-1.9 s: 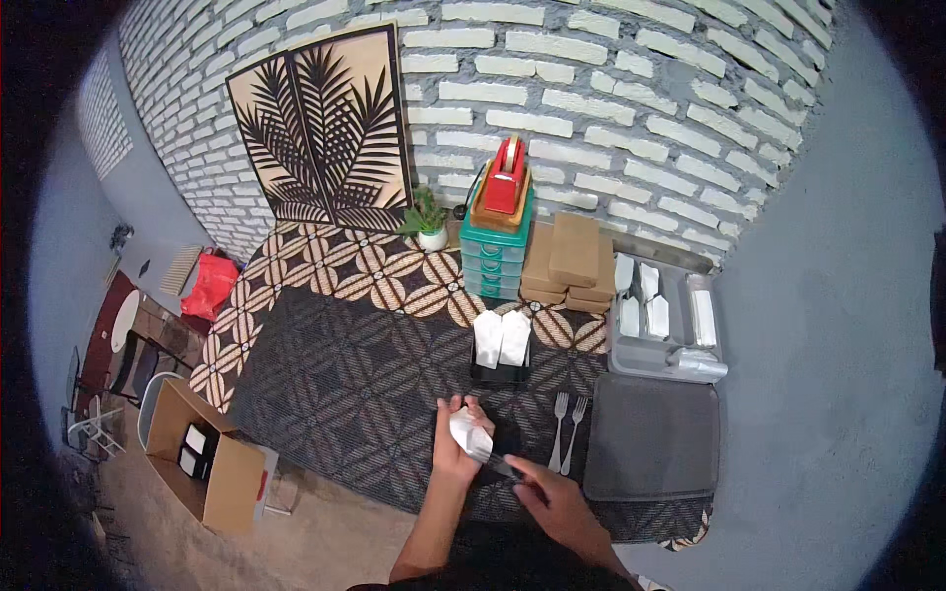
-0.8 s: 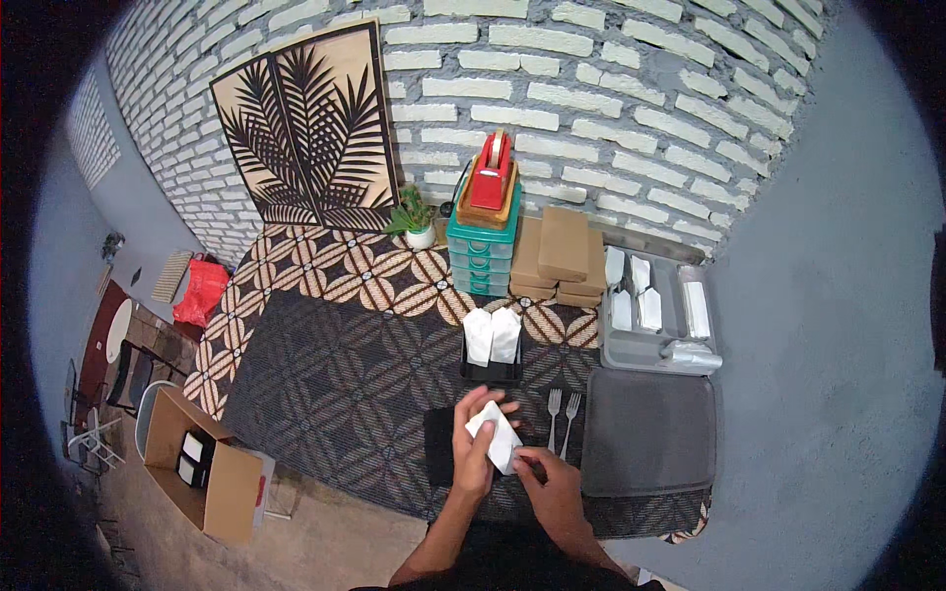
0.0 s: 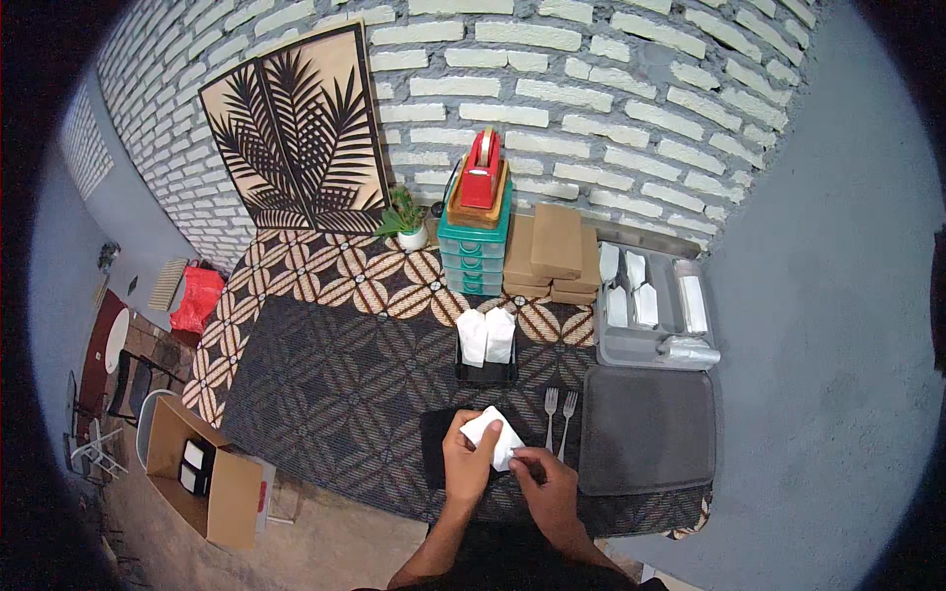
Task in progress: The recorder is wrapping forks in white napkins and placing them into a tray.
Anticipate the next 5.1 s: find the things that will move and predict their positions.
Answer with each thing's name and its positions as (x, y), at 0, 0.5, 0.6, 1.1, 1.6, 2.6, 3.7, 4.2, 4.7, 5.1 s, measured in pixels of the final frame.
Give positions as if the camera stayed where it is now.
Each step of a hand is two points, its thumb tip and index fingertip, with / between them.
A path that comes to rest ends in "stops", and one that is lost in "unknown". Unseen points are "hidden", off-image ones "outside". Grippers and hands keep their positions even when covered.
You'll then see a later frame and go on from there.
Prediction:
white folded napkin: (495, 437) (514, 456) (517, 459) (518, 444) (507, 442) (566, 418) (639, 306) (641, 297) (641, 303) (646, 305)
silver fork: (513, 455) (516, 428) (516, 423) (519, 398) (489, 398) (559, 376) (631, 284) (636, 279) hidden hidden
left hand: (498, 422)/(490, 421) (519, 456)/(514, 448) (519, 468)/(521, 459) (503, 435)/(504, 420) (516, 440)/(511, 429) (563, 396)/(571, 401) (530, 389)/(534, 390) (529, 389)/(533, 390) (532, 394)/(537, 395) (529, 432)/(532, 425)
right hand: (513, 464)/(519, 454) (531, 449)/(537, 439) (548, 449)/(541, 445) (526, 468)/(527, 467) (526, 460)/(526, 460) (565, 440)/(566, 440) (640, 316)/(648, 317) (641, 313)/(644, 298) (636, 314)/(639, 298) (559, 411)/(564, 412)

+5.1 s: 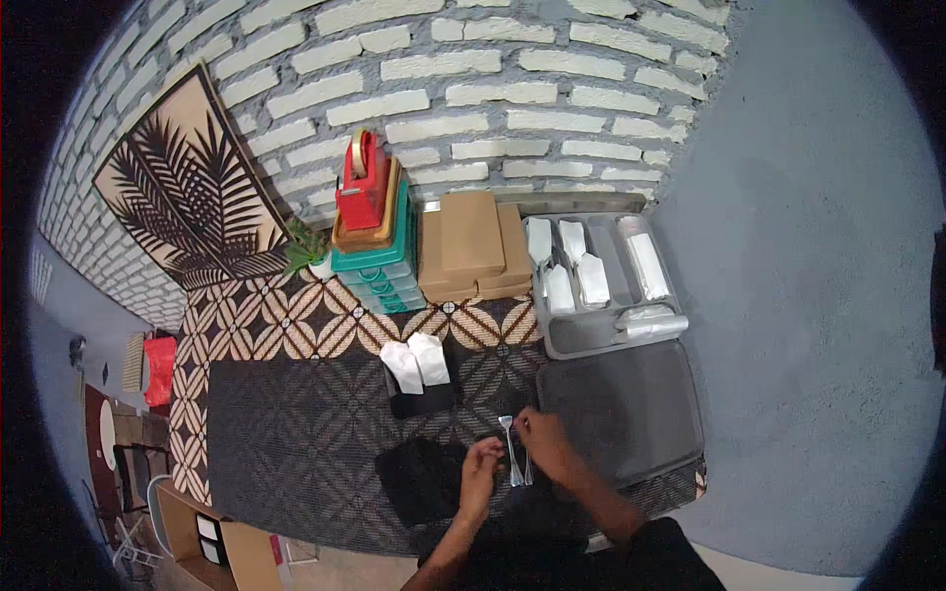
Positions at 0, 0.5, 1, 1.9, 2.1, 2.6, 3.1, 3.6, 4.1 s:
silver fork: (511, 449) (511, 437) (443, 482) (476, 508) (467, 510) (444, 515) (407, 465) (450, 454) (436, 368)
black cloth: (421, 479) (421, 479) (430, 478) (388, 471) (464, 490) (449, 486) (452, 488) (459, 497) (418, 473)
left hand: (490, 449)/(493, 440) (466, 475)/(471, 467) (427, 482)/(419, 471) (364, 461)/(378, 457) (425, 480)/(434, 477) (424, 478)/(436, 477) (432, 476)/(442, 479) (464, 489)/(462, 483) (399, 441)/(377, 427)
right hand: (518, 419)/(524, 417) (513, 445)/(521, 443) (454, 488)/(456, 488) (478, 524)/(482, 522) (461, 513)/(465, 509) (464, 515)/(471, 521) (466, 521)/(464, 507) (460, 461)/(450, 454) (432, 370)/(438, 363)

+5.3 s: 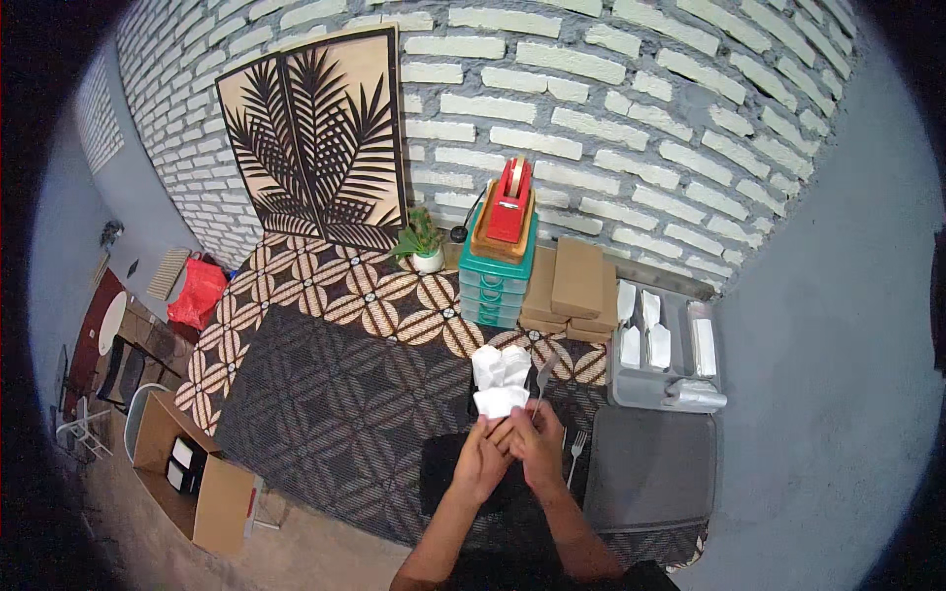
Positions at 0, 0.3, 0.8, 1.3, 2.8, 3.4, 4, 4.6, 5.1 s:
silver fork: (541, 392) (560, 426) (524, 451) (512, 464) (511, 478) (493, 471) (602, 508) (584, 511) (585, 511)
white folded napkin: (501, 400) (504, 441) (479, 464) (484, 471) (489, 477) (500, 484) (496, 483) (509, 491) (505, 485)
left hand: (482, 417)/(506, 415) (493, 435)/(484, 415) (459, 451)/(467, 414) (462, 446)/(463, 427) (488, 456)/(482, 439) (478, 447)/(478, 453) (458, 439)/(477, 445) (484, 455)/(497, 459) (474, 450)/(490, 451)
right hand: (518, 409)/(521, 409) (532, 449)/(542, 437) (511, 478)/(522, 467) (513, 479)/(523, 470) (508, 482)/(516, 465) (513, 485)/(512, 472) (598, 493)/(552, 500) (579, 488)/(544, 495) (571, 492)/(543, 500)

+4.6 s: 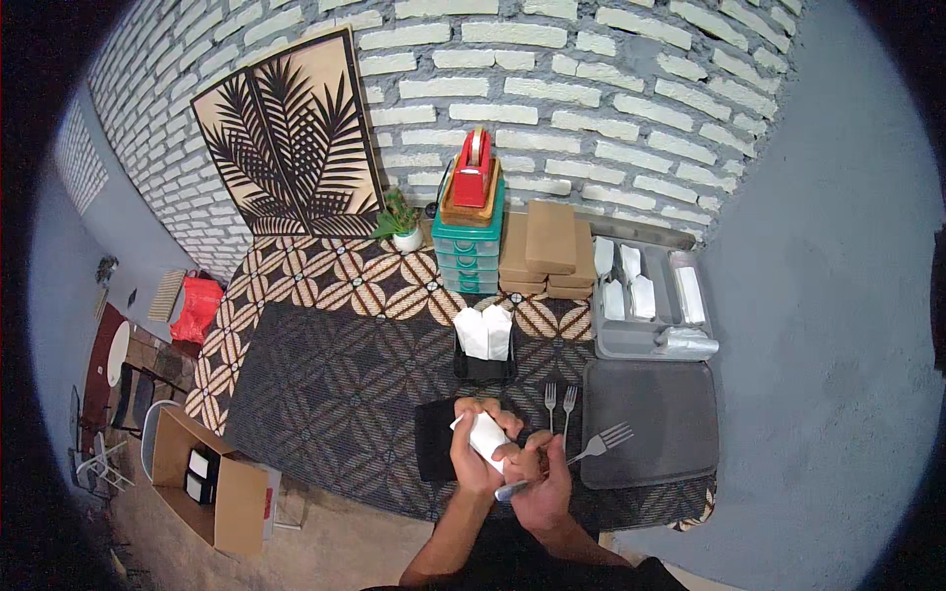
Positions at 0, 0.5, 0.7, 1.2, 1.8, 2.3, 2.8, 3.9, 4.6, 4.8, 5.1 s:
silver fork: (571, 460) (573, 461) (569, 454) (569, 453) (543, 449) (525, 469) (528, 469) (524, 462) stops
white folded napkin: (486, 439) (483, 435) (484, 434) (487, 436) (466, 431) (459, 428) (463, 431) (487, 435) (482, 434) (489, 433) (478, 430)
left hand: (465, 410)/(478, 413) (455, 406)/(470, 406) (466, 408)/(481, 409) (463, 404)/(478, 408) (421, 398)/(440, 403) (408, 400)/(433, 402) (413, 403)/(437, 402) (441, 402)/(460, 406) (441, 402)/(458, 407) (445, 399)/(461, 404) (433, 396)/(451, 399)
right hand: (563, 437)/(527, 446) (557, 443)/(529, 452) (545, 439)/(518, 448) (550, 435)/(515, 448) (545, 457)/(542, 445) (549, 478)/(543, 468) (545, 476)/(539, 467) (537, 470)/(533, 461) stops

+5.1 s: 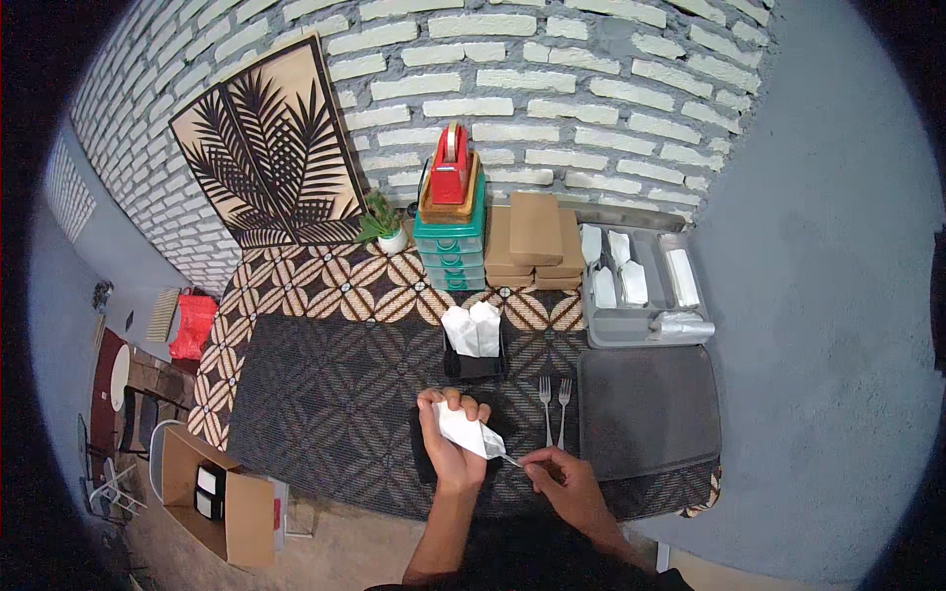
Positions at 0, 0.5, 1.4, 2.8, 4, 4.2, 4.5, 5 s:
silver fork: (513, 461) (515, 458) (518, 459) (512, 433) (505, 440) (500, 434) (494, 432) (532, 464)
white folded napkin: (469, 431) (478, 430) (470, 430) (488, 437) (490, 442) (491, 440) (491, 439) (470, 434)
left hand: (421, 400)/(439, 402) (433, 400)/(450, 402) (423, 400)/(438, 400) (464, 411)/(465, 407) (464, 411)/(471, 415) (479, 411)/(478, 416) (460, 410)/(466, 413) (422, 404)/(442, 405)
right hand: (529, 469)/(523, 462) (525, 464)/(521, 457) (535, 468)/(528, 459) (508, 437)/(518, 430) (508, 445)/(519, 434) (511, 440)/(518, 433) (517, 438)/(524, 431) (547, 476)/(540, 456)

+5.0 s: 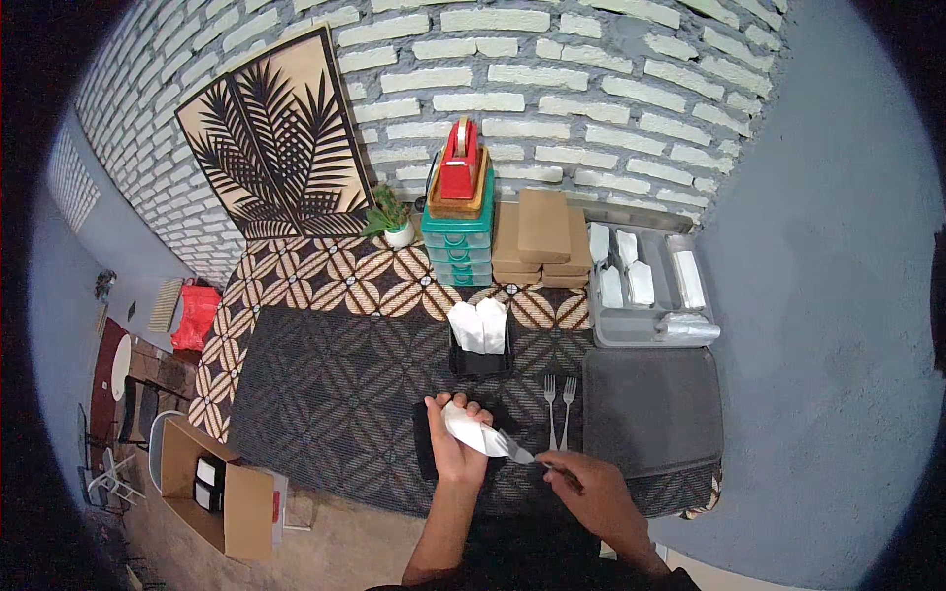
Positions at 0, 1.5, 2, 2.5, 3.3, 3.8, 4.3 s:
silver fork: (537, 462) (516, 459) (509, 454) (509, 451) (507, 446) (510, 438) (518, 437)
white folded napkin: (475, 431) (480, 435) (481, 435) (482, 431) (480, 427) (486, 426) (488, 416)
left hand: (427, 400)/(446, 401) (438, 405)/(459, 407) (439, 405)/(462, 408) (444, 405)/(462, 406) (441, 405)/(463, 398) (453, 403)/(475, 400) (474, 399)/(487, 384)
right hand: (551, 475)/(545, 455) (526, 470)/(521, 455) (522, 471)/(516, 455) (521, 467)/(517, 451) (522, 462)/(517, 445) (518, 457)/(515, 440) (523, 453)/(522, 436)

